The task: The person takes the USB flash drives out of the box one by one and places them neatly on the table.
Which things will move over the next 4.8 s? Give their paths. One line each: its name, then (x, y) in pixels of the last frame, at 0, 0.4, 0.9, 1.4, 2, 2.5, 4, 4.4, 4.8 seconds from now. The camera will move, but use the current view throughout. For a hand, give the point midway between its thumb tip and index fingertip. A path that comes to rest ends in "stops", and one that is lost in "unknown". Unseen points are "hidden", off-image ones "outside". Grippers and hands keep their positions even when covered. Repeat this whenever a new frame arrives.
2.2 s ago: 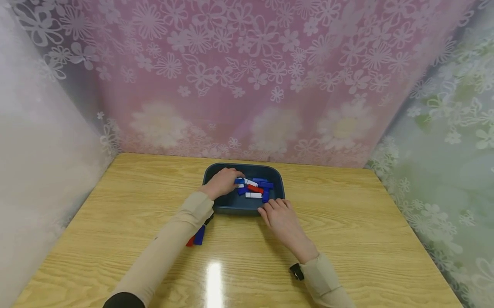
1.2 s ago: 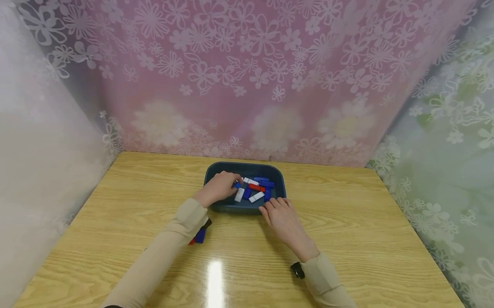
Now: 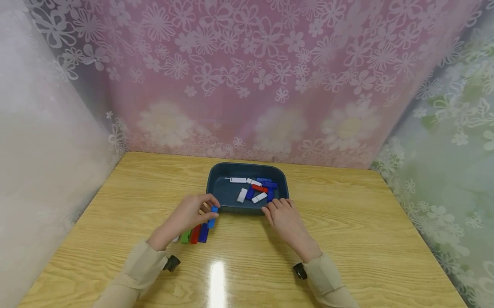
light blue USB drive: (213, 217) (216, 226) (214, 229) (213, 235) stops
left hand: (224, 212) (225, 221) (225, 224) (226, 225) (234, 194) (247, 179) (243, 189) (240, 186) (242, 182)

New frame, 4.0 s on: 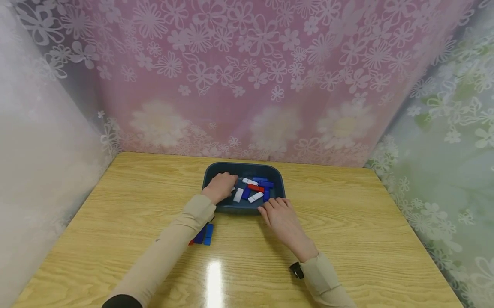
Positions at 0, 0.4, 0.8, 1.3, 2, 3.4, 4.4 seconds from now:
long white USB drive: (233, 188) (229, 184) (229, 182) (225, 201) (221, 232) (218, 237) (218, 237)
left hand: (239, 189) (235, 186) (238, 182) (237, 199) (232, 227) (232, 215) (247, 187)

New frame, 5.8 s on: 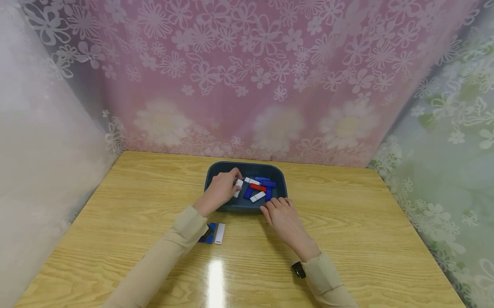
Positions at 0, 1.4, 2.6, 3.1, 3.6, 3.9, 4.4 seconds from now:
wide white USB drive: (238, 187) (231, 228) (229, 236) stops
left hand: (247, 183) (239, 223) (241, 214) (247, 189) (256, 185) (256, 187) (255, 191)

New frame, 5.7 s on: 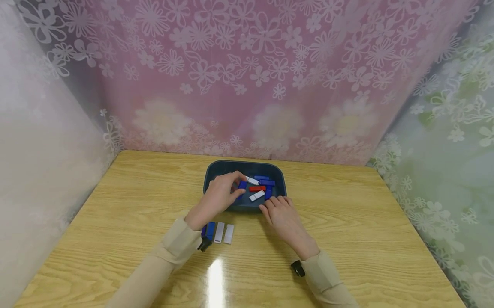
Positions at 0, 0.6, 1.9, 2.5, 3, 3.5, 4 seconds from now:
dark blue USB drive: (242, 187) (240, 220) (238, 234) stops
left hand: (252, 186) (251, 216) (247, 220) (234, 204) stops

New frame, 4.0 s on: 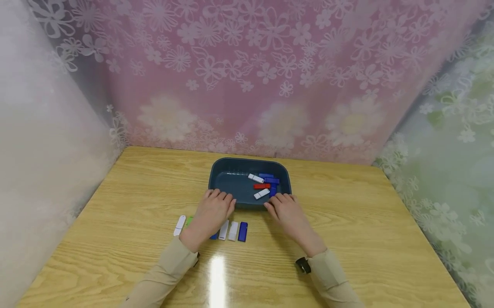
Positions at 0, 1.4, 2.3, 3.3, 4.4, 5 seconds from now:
white capped USB drive: (262, 193) (260, 195) (268, 190) (255, 229) (252, 232) (252, 232)
right hand: (273, 205) (264, 196) (268, 185) (259, 224) (260, 219) (274, 185)

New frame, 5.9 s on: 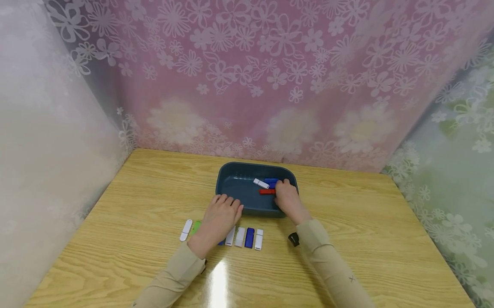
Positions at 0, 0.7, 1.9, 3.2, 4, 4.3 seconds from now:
blue capped USB drive: (279, 193) (276, 187) (272, 229) (268, 242) stops
right hand: (283, 193) (279, 186) (275, 224) (277, 223) (275, 191) (269, 191)

